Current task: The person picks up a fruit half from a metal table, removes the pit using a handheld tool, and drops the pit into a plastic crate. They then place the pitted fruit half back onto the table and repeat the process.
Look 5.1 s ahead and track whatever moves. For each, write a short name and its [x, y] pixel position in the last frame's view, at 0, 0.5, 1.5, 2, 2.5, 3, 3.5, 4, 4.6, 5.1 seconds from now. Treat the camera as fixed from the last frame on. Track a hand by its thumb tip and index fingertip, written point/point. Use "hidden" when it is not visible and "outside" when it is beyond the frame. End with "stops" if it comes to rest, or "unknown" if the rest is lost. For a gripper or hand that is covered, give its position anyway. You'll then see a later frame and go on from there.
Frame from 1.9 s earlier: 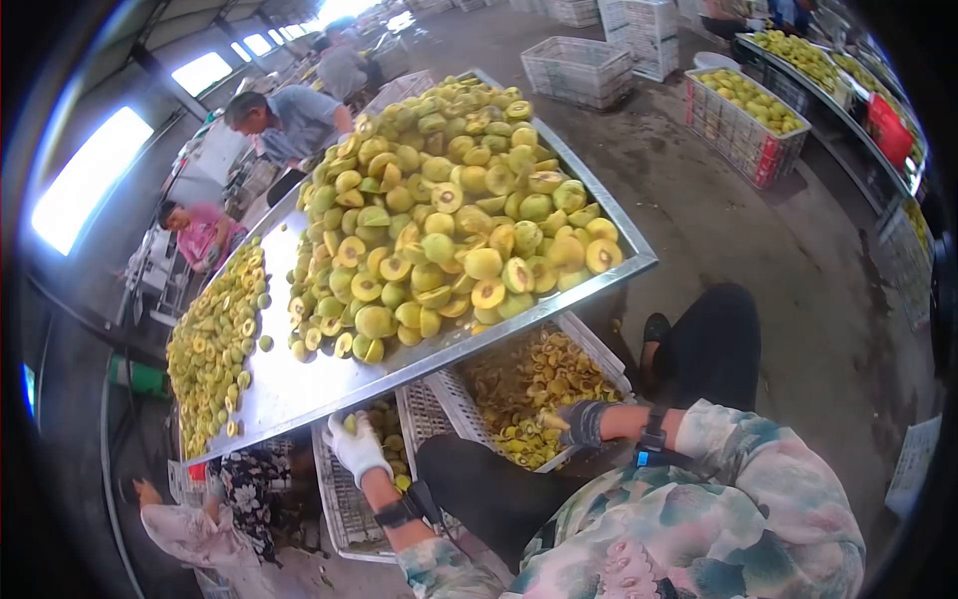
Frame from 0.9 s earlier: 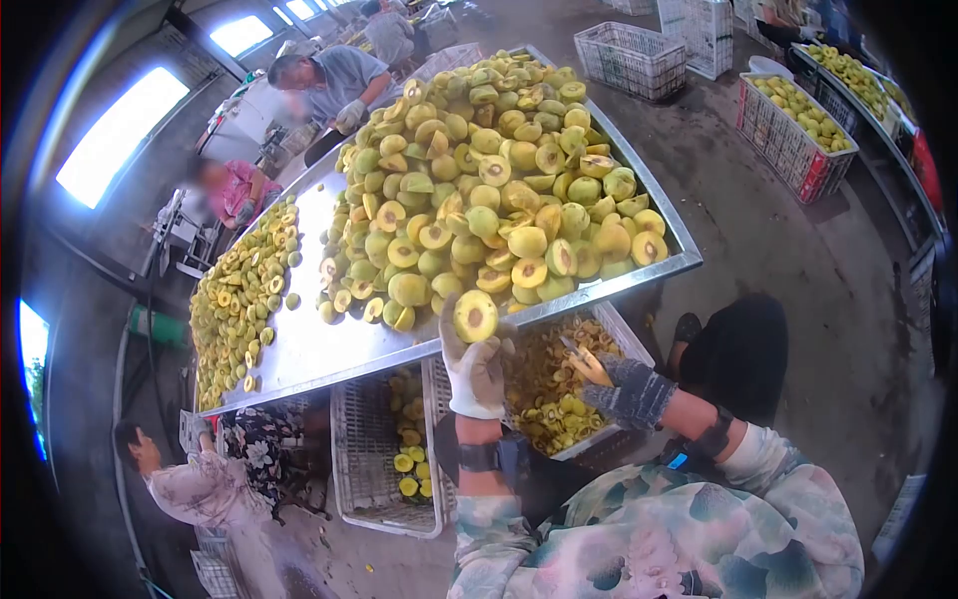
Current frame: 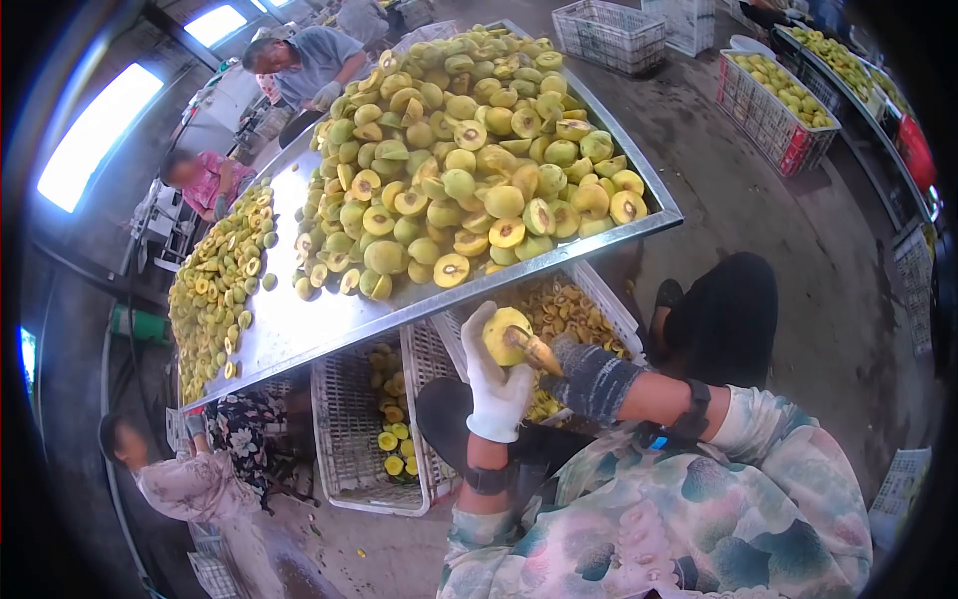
wooden-handled pitting tool: [536, 350] [536, 355] [538, 359] [559, 356] [550, 327] [533, 333] [541, 356] [534, 350] [530, 360] [567, 373]
yellow-green fruit half: [451, 270] [451, 270] [451, 270] [451, 270] [441, 266] [501, 314] [516, 327] [517, 331] [518, 336] [374, 361]
left hand: [514, 367]/[492, 306] [517, 373]/[488, 313] [492, 315]/[521, 309] [411, 300]/[372, 285] [439, 259]/[425, 253] [477, 301]/[490, 307] [498, 328]/[496, 324] [486, 304]/[516, 306] [480, 316]/[514, 308] [389, 339]/[345, 329]
right hand: [540, 382]/[550, 361] [540, 386]/[543, 366] [555, 388]/[540, 396] [560, 377]/[565, 379] [545, 362]/[550, 352] [529, 366]/[537, 345] [539, 385]/[542, 364] [545, 370]/[541, 385] [557, 368]/[536, 388] [574, 396]/[577, 384]

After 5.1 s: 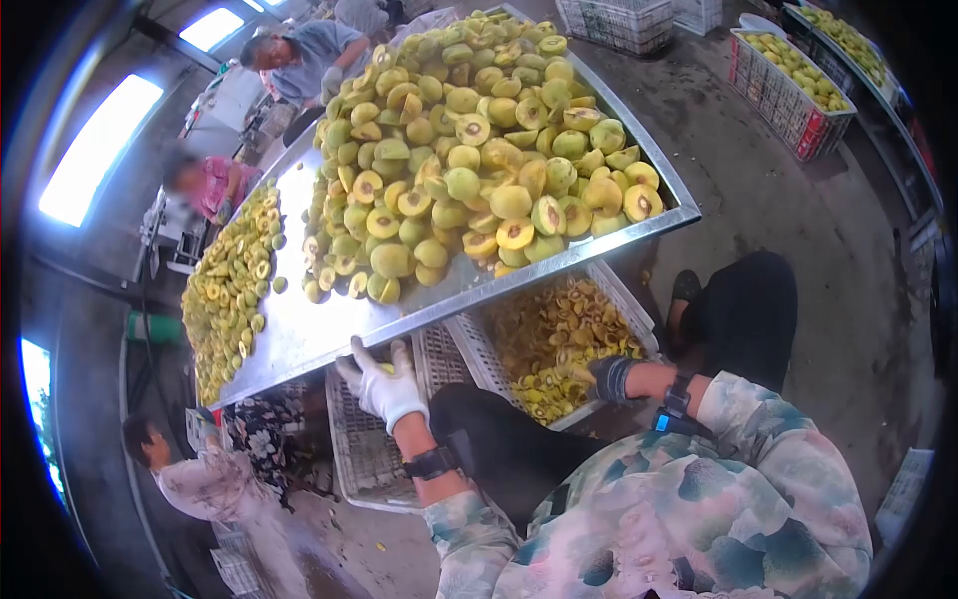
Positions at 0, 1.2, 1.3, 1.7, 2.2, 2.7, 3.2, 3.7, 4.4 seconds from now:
wooden-handled pitting tool: [581, 374] [561, 351] [550, 354] [544, 363] [552, 374] [554, 371] [553, 375] [535, 375] [589, 352]
yellow-green fruit half: [510, 201] [490, 336] [497, 342] [513, 354] [531, 354] [533, 351] [539, 350] [516, 342] hidden
left hand: [397, 347]/[352, 340] [447, 328]/[486, 308] [462, 333]/[491, 313] [476, 342]/[505, 323] [507, 344]/[520, 333] [509, 332]/[531, 325] [516, 326]/[538, 324] [476, 322]/[512, 315] [468, 241]/[446, 245]
right hand: [588, 398]/[591, 385] [559, 386]/[560, 372] [553, 387]/[557, 366] [548, 395]/[555, 373] [553, 407]/[554, 392] [549, 399]/[551, 385] [554, 398]/[548, 398] [538, 403]/[519, 385] [590, 377]/[594, 365]

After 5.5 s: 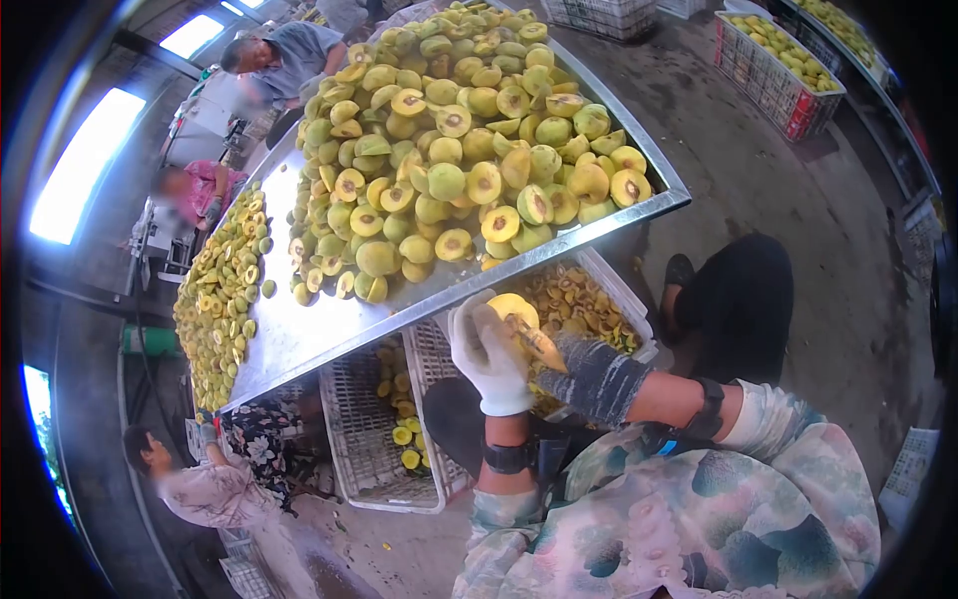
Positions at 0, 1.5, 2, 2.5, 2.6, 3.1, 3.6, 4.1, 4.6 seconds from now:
wooden-handled pitting tool: [539, 344] [582, 347] [579, 316] [545, 327] [543, 331] [541, 347] [535, 357] [521, 347] [576, 350]
yellow-green fruit half: [454, 244] [454, 244] [455, 247] [511, 309] [514, 310] [520, 321] [506, 327] [484, 340] hidden
yellow-green fruit half: [446, 181] [446, 181] [446, 181] [446, 181] [446, 181] [446, 181] [446, 181] [446, 181] [446, 264]
left hand: [475, 310]/[488, 298] [432, 272]/[401, 262] [457, 246]/[445, 230] [476, 302]/[491, 295] [485, 307]/[490, 298] [486, 299]/[525, 295] [470, 312]/[508, 306] [450, 335]/[470, 320] [460, 274]/[430, 270]
right hand: [537, 381]/[543, 358] [581, 372]/[585, 361] [572, 351]/[576, 334] [548, 361]/[557, 340] [545, 367]/[555, 347] [541, 379]/[529, 380] [544, 386]/[530, 367] [543, 360]/[550, 347] [578, 372]/[584, 358]

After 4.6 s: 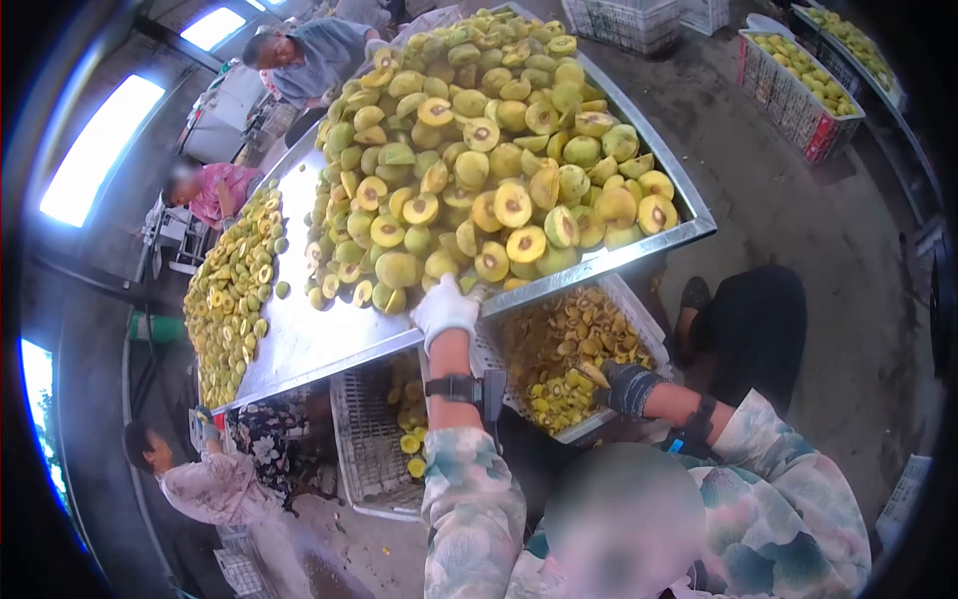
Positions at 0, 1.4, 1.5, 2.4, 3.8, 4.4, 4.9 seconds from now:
wooden-handled pitting tool: [593, 373] [554, 379] [556, 382] [591, 385] [563, 368] [554, 390] [560, 397]
yellow-green fruit half: [470, 283] [532, 352] [532, 353] hidden hidden hidden hidden
yellow-green fruit half: [493, 262] [493, 262] [493, 262] [493, 262] [511, 355] [539, 377] [552, 373]
left hand: [482, 292]/[451, 286] [506, 354]/[505, 352] [508, 356]/[501, 349] [422, 358]/[410, 350] [459, 332]/[501, 318] [496, 355]/[529, 343] [528, 336]/[558, 350]
right hand: [594, 396]/[600, 381] [550, 413]/[554, 389] [547, 416]/[540, 394] [589, 406]/[589, 392] [564, 403]/[574, 378] [554, 421]/[557, 400] [570, 431]/[555, 429]

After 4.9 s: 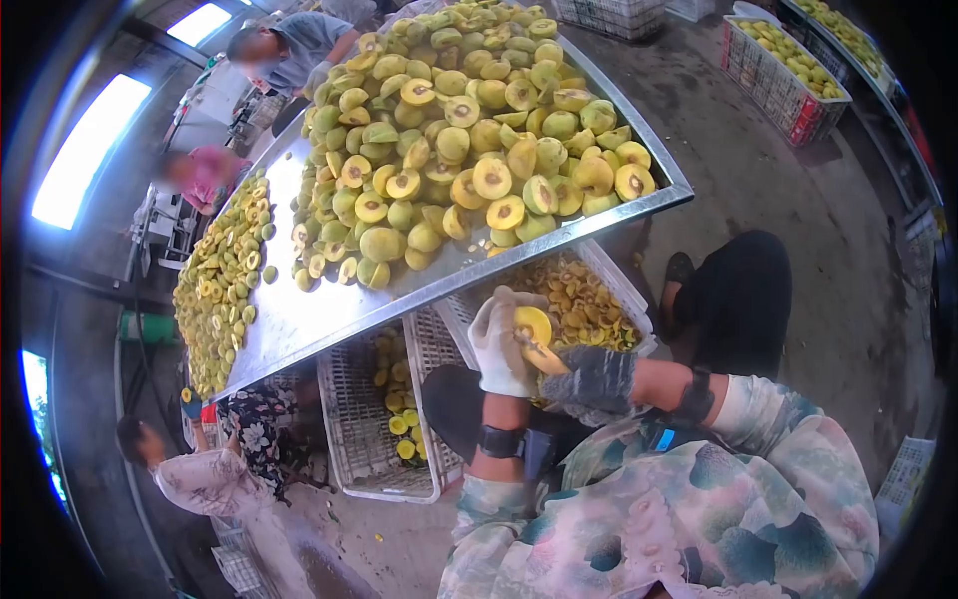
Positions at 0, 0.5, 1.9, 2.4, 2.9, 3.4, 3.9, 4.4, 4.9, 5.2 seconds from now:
wooden-handled pitting tool: [540, 356] [577, 352] [536, 327] [545, 344] [542, 350] [581, 343] [591, 340] [534, 320] [521, 340] [522, 351]
yellow-green fruit half: [530, 326] [415, 354] hidden hidden hidden hidden hidden hidden hidden hidden
yellow-green fruit half: [382, 244] [382, 244] [498, 312] [524, 325] [529, 320] [395, 349] hidden hidden hidden hidden
yellow-green fruit half: hidden hidden [384, 275] [384, 275] [384, 275] [384, 275] [387, 272] [417, 290] [483, 326] [494, 334]
left hand: [506, 294]/[537, 309] [389, 341]/[395, 335] [459, 300]/[490, 286] [494, 301]/[515, 292] [496, 302]/[529, 292] [366, 341]/[377, 337] [392, 272]/[367, 278] [398, 292]/[408, 278] [435, 311]/[474, 297] [449, 319]/[487, 309]
right hand: [552, 390]/[537, 390] [581, 373]/[579, 363] [535, 361]/[546, 336] [542, 378]/[534, 368] [573, 361]/[545, 377] [585, 368]/[588, 354] [588, 361]/[590, 345] [540, 355]/[547, 331] [527, 374]/[531, 349] [532, 383]/[538, 360]

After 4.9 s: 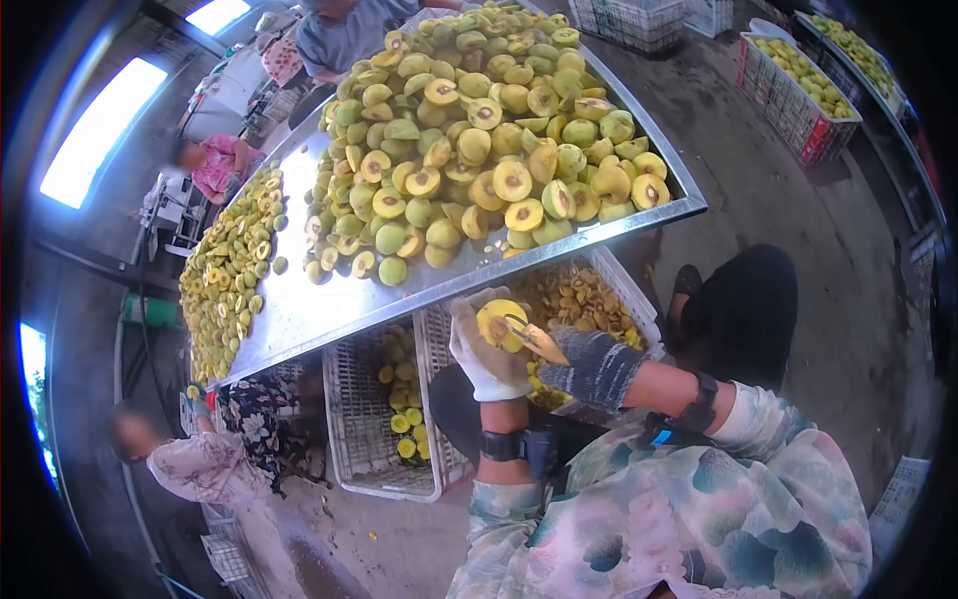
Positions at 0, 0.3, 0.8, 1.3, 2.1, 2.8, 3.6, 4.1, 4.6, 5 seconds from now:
wooden-handled pitting tool: [536, 340] [536, 350] [541, 373] [595, 332] [567, 319] [538, 340] [548, 350] [540, 347] [551, 353] [548, 344]
yellow-green fruit half: [501, 323] [512, 331] [536, 345] hidden hidden hidden hidden hidden hidden hidden
yellow-green fruit half: [392, 271] [392, 271] [392, 271] [392, 271] [420, 272] [505, 319] [520, 330] [509, 322] [524, 318] [527, 313]
left hand: [454, 306]/[492, 295] [468, 314]/[505, 307] [500, 310]/[541, 317] [389, 336]/[374, 330] [389, 275]/[411, 258] [474, 309]/[497, 293] [494, 309]/[520, 299] [487, 327]/[495, 299] [506, 313]/[511, 295] [505, 299]/[517, 286]
right hand: [540, 374]/[545, 349] [545, 383]/[551, 361] [555, 393]/[544, 402] [590, 354]/[596, 352] [566, 351]/[578, 344] [537, 371]/[548, 349] [544, 386]/[549, 369] [541, 380]/[540, 358] [550, 385]/[548, 364] [549, 378]/[548, 363]

